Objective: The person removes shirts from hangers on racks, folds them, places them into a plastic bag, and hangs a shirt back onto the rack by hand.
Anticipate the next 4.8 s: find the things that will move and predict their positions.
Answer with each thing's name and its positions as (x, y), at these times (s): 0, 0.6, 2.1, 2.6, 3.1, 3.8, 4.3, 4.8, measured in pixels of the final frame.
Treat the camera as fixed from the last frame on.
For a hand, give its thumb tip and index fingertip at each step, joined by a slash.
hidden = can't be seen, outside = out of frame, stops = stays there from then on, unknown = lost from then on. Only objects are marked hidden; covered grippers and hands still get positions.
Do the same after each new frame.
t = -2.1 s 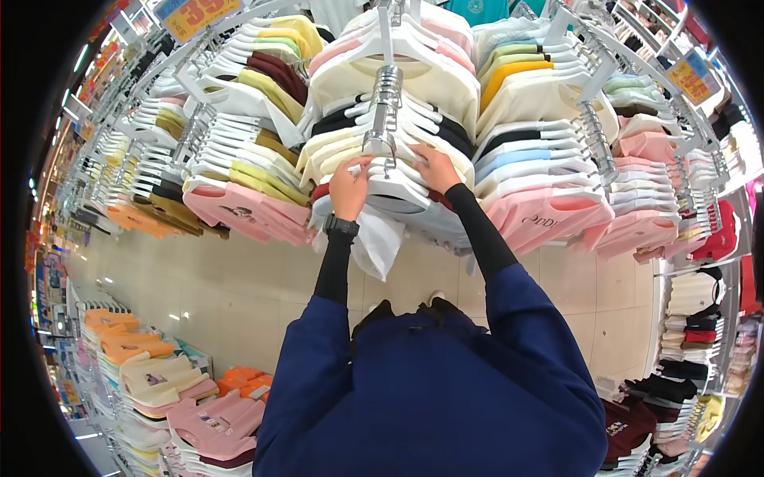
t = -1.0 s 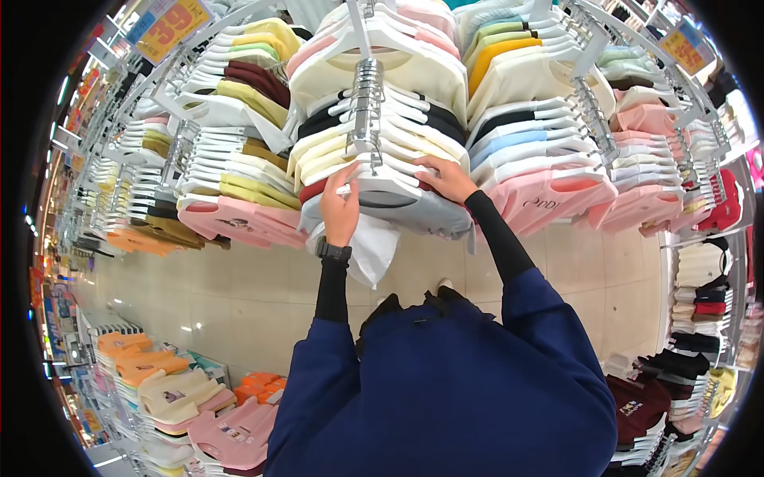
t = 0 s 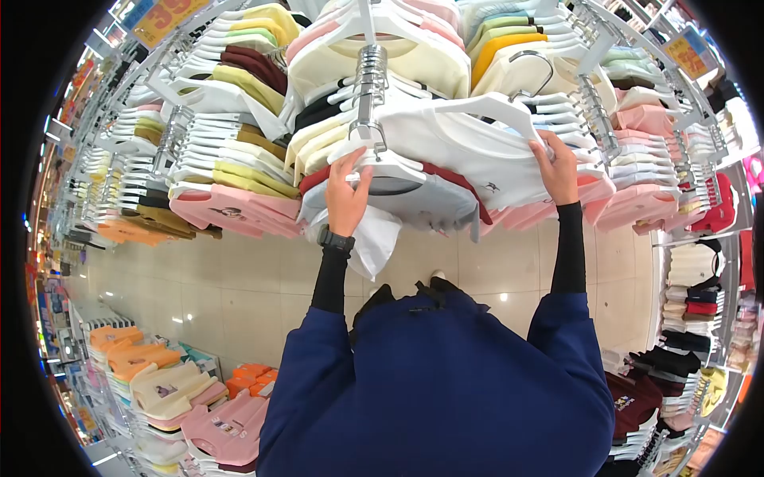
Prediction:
white T-shirt with small logo: (477, 161) (559, 199) (377, 226) (352, 208) (367, 212) (361, 221) (369, 212) (369, 222)
white plastic hanger: (495, 106) (646, 173) (379, 175) (352, 169) (362, 164) (355, 170) (371, 172) (367, 177)
white plastic bag: (374, 238) (373, 237) (317, 279) (310, 247) (341, 243) (333, 254) (304, 268) (318, 287)
left hand: (370, 169)/(364, 151) (378, 164)/(363, 145) (309, 217)/(312, 212) (314, 174)/(313, 158) (346, 163)/(347, 144) (334, 179)/(337, 165) (303, 208)/(302, 199) (316, 226)/(319, 218)
right hand: (532, 141)/(535, 133) (665, 230)/(671, 219) (418, 187)/(423, 182) (375, 166)/(389, 134) (366, 171)/(392, 129) (374, 182)/(383, 150) (436, 215)/(450, 205) (435, 248)/(447, 233)

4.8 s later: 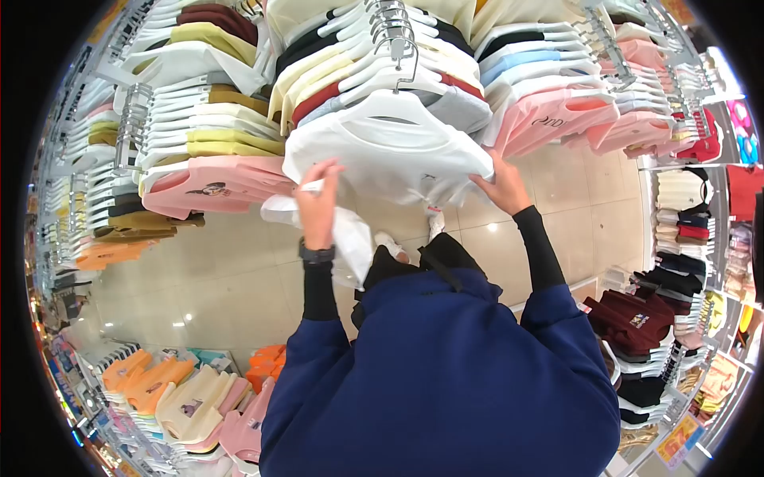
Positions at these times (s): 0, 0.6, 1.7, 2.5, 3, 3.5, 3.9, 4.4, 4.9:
white T-shirt with small logo: (392, 157) (467, 166) (482, 194) (594, 220) (587, 211) (584, 193) (550, 200) (544, 238) (543, 235)
white plastic hanger: (392, 104) (421, 106) (459, 107) (421, 95) stops
white plastic bag: (351, 242) (484, 222) (505, 225) (480, 238) (494, 271) (459, 310) (463, 273) (481, 302) (480, 298)
left hand: (335, 169)/(336, 161) (461, 124)/(458, 141) (482, 109)/(478, 120) (489, 201)/(493, 170) (513, 218)/(512, 212) (512, 201)/(504, 192) (449, 211)/(440, 210) (477, 231)/(468, 249) (473, 231)/(467, 244)
right hand: (472, 176)/(482, 158) (511, 193)/(515, 186) (474, 176)/(469, 166) (617, 194)/(602, 197) (646, 183)/(626, 170) (634, 185)/(619, 171) (601, 189)/(586, 184) (597, 198)/(590, 200) (595, 223)/(577, 207)

